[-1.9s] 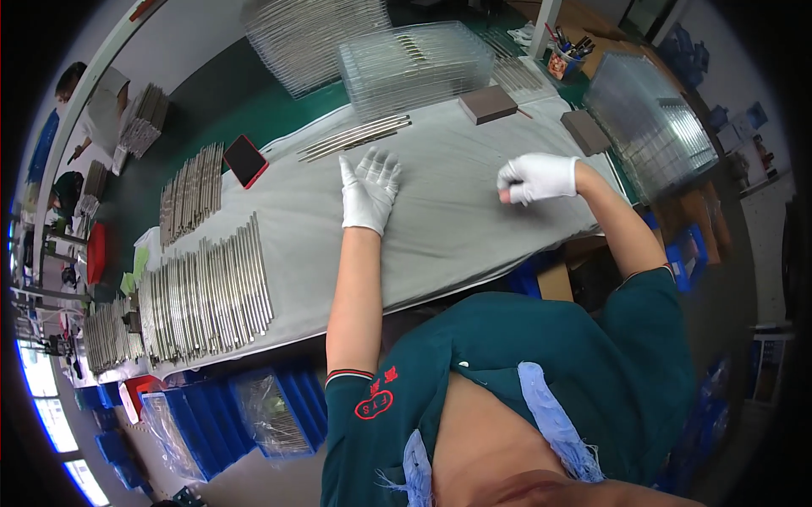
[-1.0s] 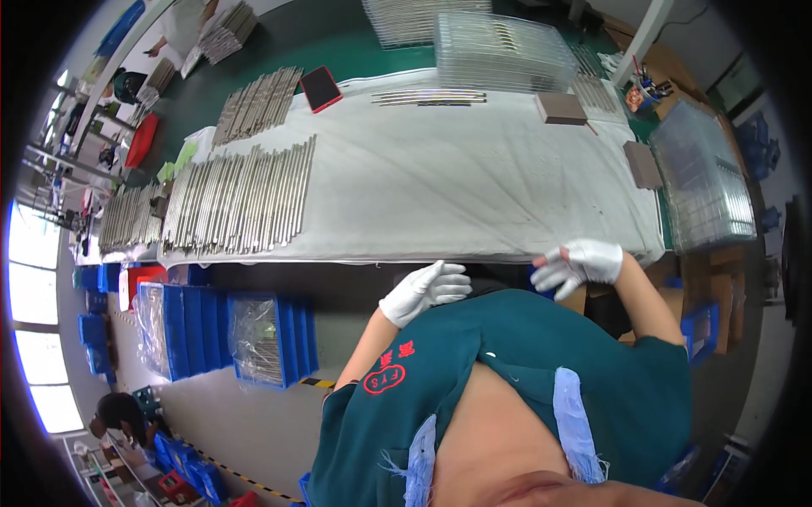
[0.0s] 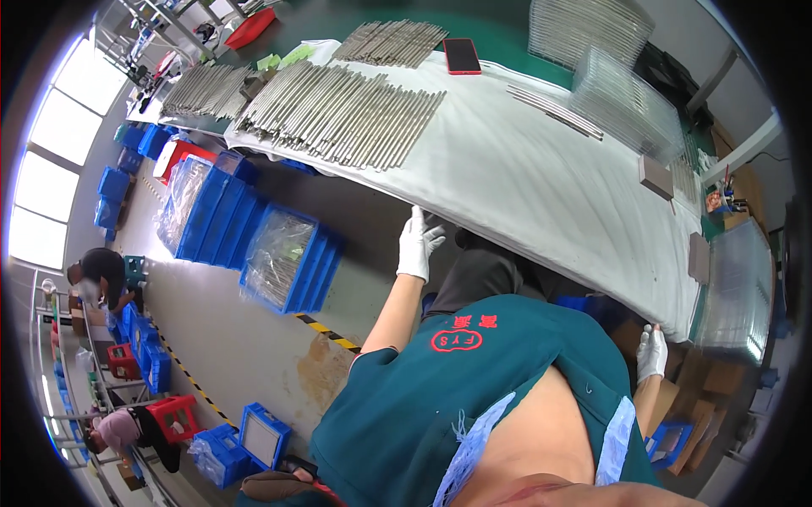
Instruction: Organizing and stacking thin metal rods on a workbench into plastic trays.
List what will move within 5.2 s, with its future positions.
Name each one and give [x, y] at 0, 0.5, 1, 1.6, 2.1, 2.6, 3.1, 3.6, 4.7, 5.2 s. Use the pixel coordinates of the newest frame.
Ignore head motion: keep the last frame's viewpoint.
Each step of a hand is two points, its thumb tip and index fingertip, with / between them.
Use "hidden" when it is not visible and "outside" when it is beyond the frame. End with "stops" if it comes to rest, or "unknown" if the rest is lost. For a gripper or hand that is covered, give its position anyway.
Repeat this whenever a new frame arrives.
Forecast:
first bunch of thin metal rods: [396, 129] [396, 129] [397, 126] [408, 135] [439, 154] [461, 156] [478, 168] [537, 200] [579, 231] [576, 231]
left hand: [415, 207]/[427, 212] [421, 213]/[425, 217] [390, 114]/[374, 112] [447, 132]/[404, 112] [421, 132]/[378, 113] [518, 207]/[484, 158] [461, 155]/[439, 132] [530, 197]/[506, 167] [545, 285]/[564, 241] [563, 301]/[591, 264]
right hand: [656, 324]/[653, 324] [644, 333]/[638, 338] [566, 187]/[559, 178] [551, 170]/[547, 167] [536, 189]/[537, 177] [540, 184]/[542, 164] [506, 146]/[506, 115] [559, 191]/[559, 153] [585, 124]/[555, 126] [601, 140]/[572, 146]

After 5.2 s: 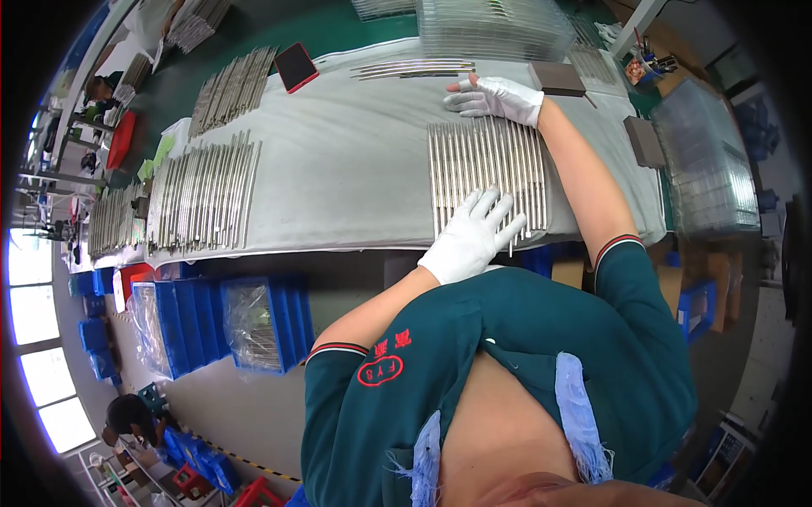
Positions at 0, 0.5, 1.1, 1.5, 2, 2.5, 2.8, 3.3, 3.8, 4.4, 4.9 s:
first bunch of thin metal rods: [488, 184] [487, 186] [489, 183] [496, 186] [515, 190] stops
second bunch of thin metal rods: [237, 191] [237, 191] [237, 191] [237, 191] [237, 191] [256, 184] [266, 184] [276, 178] [413, 176] [433, 177] [433, 180]
left hand: [507, 263]/[519, 213] [537, 267]/[554, 223] [537, 241]/[539, 189] [477, 201]/[452, 184] [337, 158]/[299, 133] [299, 180]/[253, 170] [312, 182]/[263, 166] [297, 176]/[262, 163] [427, 171]/[395, 163] [459, 256]/[451, 193] [461, 262]/[456, 200]
right hand: [471, 74]/[447, 93] [513, 69]/[492, 82] [495, 102]/[482, 86] [492, 197]/[475, 160] [474, 204]/[452, 156] [415, 199]/[390, 164] unknown

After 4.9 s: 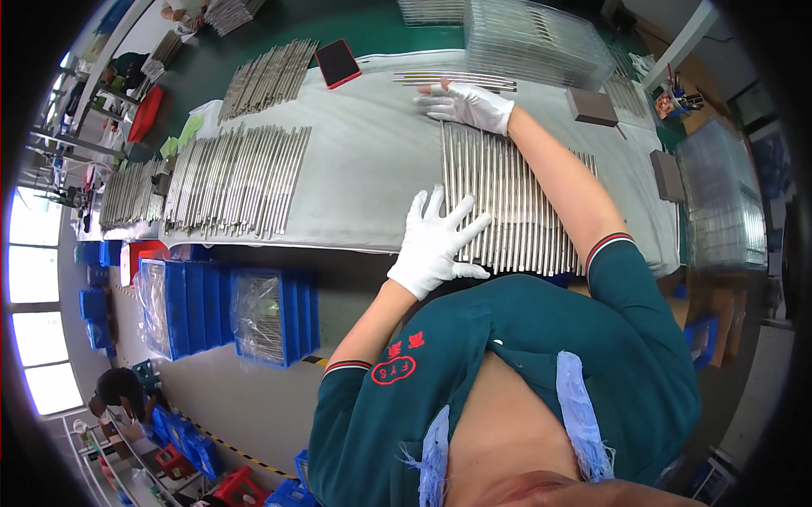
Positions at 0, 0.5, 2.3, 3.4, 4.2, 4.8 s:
third bunch of thin metal rods: [277, 181] [277, 181] [290, 182] [345, 193] [375, 192] [413, 201]
left hand: [484, 275]/[486, 215] [498, 280]/[510, 223] [333, 172]/[279, 158] [395, 168]/[348, 150] [376, 171]/[350, 157] [416, 191]/[405, 173]
right hand: [450, 75]/[422, 86] [479, 93]/[445, 110] [430, 217]/[408, 180] [435, 207]/[409, 163] [434, 192]/[416, 160] [441, 148]/[429, 131]

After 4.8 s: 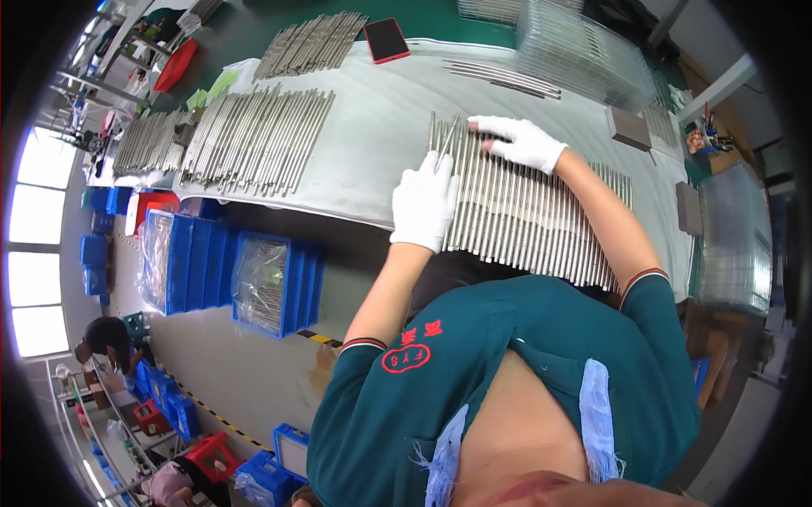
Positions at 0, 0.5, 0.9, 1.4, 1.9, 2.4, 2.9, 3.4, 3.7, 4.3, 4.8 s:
first bunch of thin metal rods: [576, 226] [576, 226] [576, 226] [585, 225] [590, 228] [589, 225] [583, 224] [583, 228] [568, 224] [552, 220] [555, 219]
second bunch of thin metal rods: [507, 205] [507, 205] [507, 205] [506, 201] [510, 201] [510, 201] [507, 201] [510, 203] [489, 199] [471, 194] [480, 194]
third bunch of thin metal rods: [453, 188] [454, 185] [451, 184] [450, 186] [454, 188] [455, 188] [454, 188] [453, 188] [429, 185] [411, 180] [418, 182]
left hand: [452, 179]/[444, 160] [443, 209]/[434, 174] [460, 263]/[455, 193] [511, 278]/[526, 216] [540, 286]/[559, 233] [580, 297]/[605, 265] [606, 306]/[625, 290] [524, 204]/[527, 158] [474, 192]/[472, 145] [440, 177]/[426, 131] [459, 181]/[447, 138]
right hand: [483, 142]/[473, 124] [439, 73]/[422, 80] [453, 76]/[429, 89] [504, 88]/[473, 98] [558, 93]/[522, 100] [604, 119]/[568, 120] [627, 138]/[599, 139] [581, 243]/[573, 203] [546, 235]/[530, 197] [601, 235]/[601, 190] [538, 225]/[531, 182]

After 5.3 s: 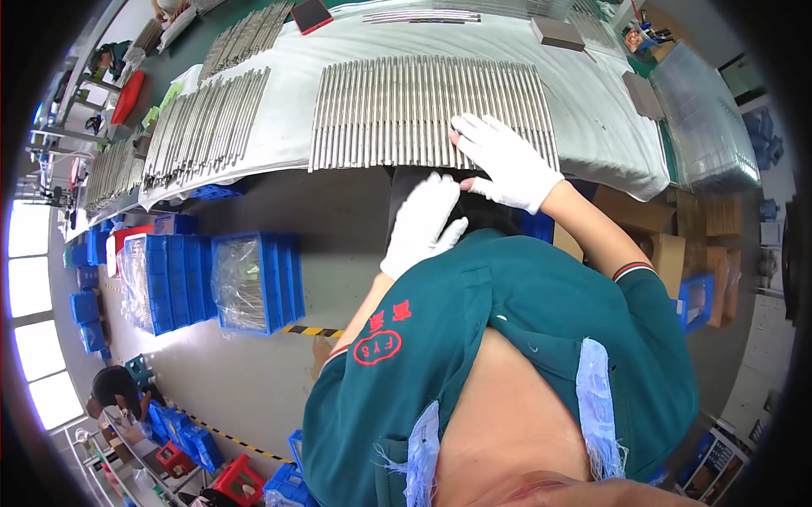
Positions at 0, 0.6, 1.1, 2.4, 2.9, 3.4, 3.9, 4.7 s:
left hand: [461, 225]/[457, 189] [403, 233]/[391, 215] [375, 260]/[372, 259] [406, 179]/[426, 180] [464, 168]/[474, 175] [398, 158]/[422, 172] [394, 154]/[422, 165] [340, 159]/[368, 169]
right hand: [466, 186]/[457, 132] [435, 171]/[432, 116] [468, 249]/[451, 240] [584, 133]/[549, 123] [590, 85]/[584, 78] stops

